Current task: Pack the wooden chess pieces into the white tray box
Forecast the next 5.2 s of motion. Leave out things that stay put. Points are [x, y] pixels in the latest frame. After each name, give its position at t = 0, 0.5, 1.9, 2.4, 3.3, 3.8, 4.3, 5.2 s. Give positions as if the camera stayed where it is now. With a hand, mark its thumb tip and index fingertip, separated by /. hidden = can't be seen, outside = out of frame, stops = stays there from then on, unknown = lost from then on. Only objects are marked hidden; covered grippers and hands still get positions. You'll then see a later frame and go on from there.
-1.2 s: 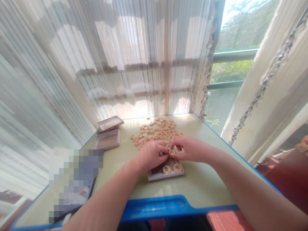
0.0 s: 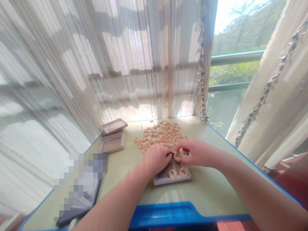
round wooden chess piece with black cannon character: [178, 157] [178, 156] [180, 165] stops
left hand: [171, 154]/[172, 158] [171, 153]/[171, 159] [174, 167]/[175, 169] [178, 167]/[174, 171] [174, 161]/[174, 163] [175, 163]/[172, 164] [176, 164]/[173, 165] [177, 160]/[172, 164]
right hand: [181, 159]/[180, 156] [180, 158]/[177, 157] [187, 169]/[184, 167] [183, 166]/[184, 166] [185, 165]/[183, 165] [186, 165]/[183, 166] [188, 171]/[180, 174] [190, 174]/[186, 172]

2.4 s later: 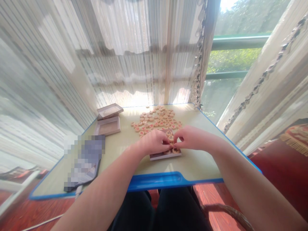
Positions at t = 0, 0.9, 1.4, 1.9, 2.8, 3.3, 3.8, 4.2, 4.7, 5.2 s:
round wooden chess piece with black cannon character: [173, 145] [172, 145] [172, 145] [171, 145] [173, 144] [174, 144] [173, 144] [171, 139] stops
left hand: [171, 147]/[167, 150] [168, 143]/[167, 145] [169, 144]/[166, 145] [169, 144]/[166, 146] [170, 142]/[166, 145] [171, 141]/[166, 144] [168, 141]/[168, 144] [167, 141]/[165, 144] [165, 139]/[162, 139] [166, 135]/[168, 131]
right hand: [175, 146]/[176, 146] [177, 145]/[175, 146] [178, 145]/[175, 146] [179, 150]/[172, 153] [181, 152]/[177, 151] [180, 152]/[177, 150] [177, 151]/[179, 149] [175, 146]/[177, 143] [175, 146]/[176, 142] [176, 144]/[174, 142]

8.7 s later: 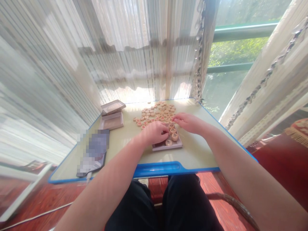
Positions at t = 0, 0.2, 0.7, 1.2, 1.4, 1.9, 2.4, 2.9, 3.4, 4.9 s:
round wooden chess piece with black horse character: [169, 142] [168, 143] [169, 142] [173, 142] [174, 142] [176, 143] [177, 142] [178, 145] stops
left hand: [167, 134]/[169, 137] [168, 140]/[167, 140] [164, 140]/[167, 143] [166, 142]/[173, 146] [167, 141]/[173, 143] [167, 142]/[173, 146] [167, 141]/[173, 145] [155, 124]/[159, 117] [152, 124]/[158, 123] [139, 120]/[143, 116]
right hand: [175, 119]/[172, 122] [175, 119]/[172, 122] [175, 120]/[172, 123] [175, 121]/[173, 123] [175, 122]/[173, 123] [175, 122]/[173, 123] [176, 120]/[173, 122] [180, 121]/[171, 118] [181, 124]/[170, 125] [173, 121]/[169, 120]

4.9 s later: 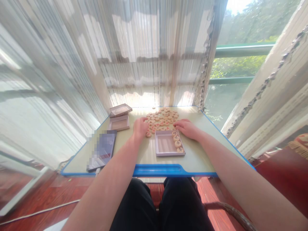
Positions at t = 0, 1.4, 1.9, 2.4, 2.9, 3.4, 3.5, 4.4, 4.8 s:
round wooden chess piece with dark character: [143, 124] [168, 122] [171, 128] [175, 161] [181, 212] [184, 188] [184, 184] [187, 154] [185, 154]
left hand: [145, 123]/[149, 120] [169, 123]/[169, 122] [168, 127]/[169, 128] [175, 148]/[179, 151] [169, 143]/[173, 147] [168, 136]/[168, 141] [168, 137]/[169, 138] [184, 174]/[181, 152] [185, 178]/[182, 151]
right hand: [177, 126]/[173, 126] [171, 126]/[170, 122] [174, 127]/[173, 124] [189, 148]/[189, 150] [210, 172]/[207, 166] [188, 208]/[182, 197] [191, 209]/[182, 199] [187, 150]/[183, 149] [186, 152]/[181, 149]

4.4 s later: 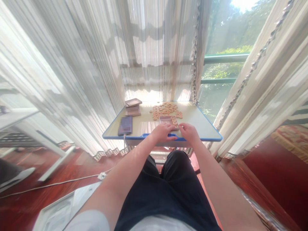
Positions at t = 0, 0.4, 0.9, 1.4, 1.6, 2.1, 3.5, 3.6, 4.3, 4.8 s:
round wooden chess piece with dark character: [180, 127] [179, 127] [179, 127] [181, 119] [181, 116] hidden hidden hidden hidden hidden
left hand: [177, 138]/[176, 127] [177, 140]/[177, 127] [178, 139]/[176, 126] [177, 137]/[174, 125] [176, 134]/[172, 123] [174, 131]/[169, 120] [171, 130]/[167, 121] [171, 130]/[168, 122] [172, 130]/[173, 125] [163, 120]/[160, 115]
right hand: [180, 125]/[178, 126] [179, 127]/[177, 127] [180, 128]/[177, 126] [186, 118]/[184, 119] [183, 117]/[181, 114] [180, 123]/[180, 119] [177, 126]/[174, 126] [177, 126]/[175, 126] [177, 126]/[175, 125] [180, 123]/[178, 122]

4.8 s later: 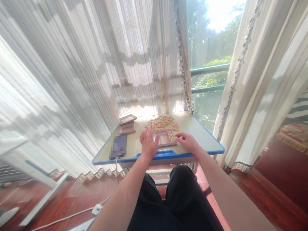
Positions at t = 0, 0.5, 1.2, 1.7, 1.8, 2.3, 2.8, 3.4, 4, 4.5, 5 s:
round wooden chess piece with black character: hidden hidden [150, 123] [154, 116] [157, 116] [164, 121] [163, 119] [163, 120] [163, 132] [164, 133] [166, 132]
left hand: [158, 135]/[155, 130] [142, 118]/[145, 113] [150, 124]/[150, 124] [154, 118]/[154, 117] [158, 117]/[158, 116] [165, 122]/[166, 120] [164, 118]/[164, 120] [163, 121]/[162, 122] [160, 125]/[161, 127] stops
right hand: [177, 136]/[175, 135] [172, 120]/[170, 118] [167, 122]/[166, 123] [167, 123]/[165, 124] [166, 122]/[164, 122] [165, 122]/[163, 120] [164, 121]/[164, 120] [164, 121]/[162, 117] [164, 132]/[163, 134] [165, 133]/[165, 134] [166, 132]/[166, 134]

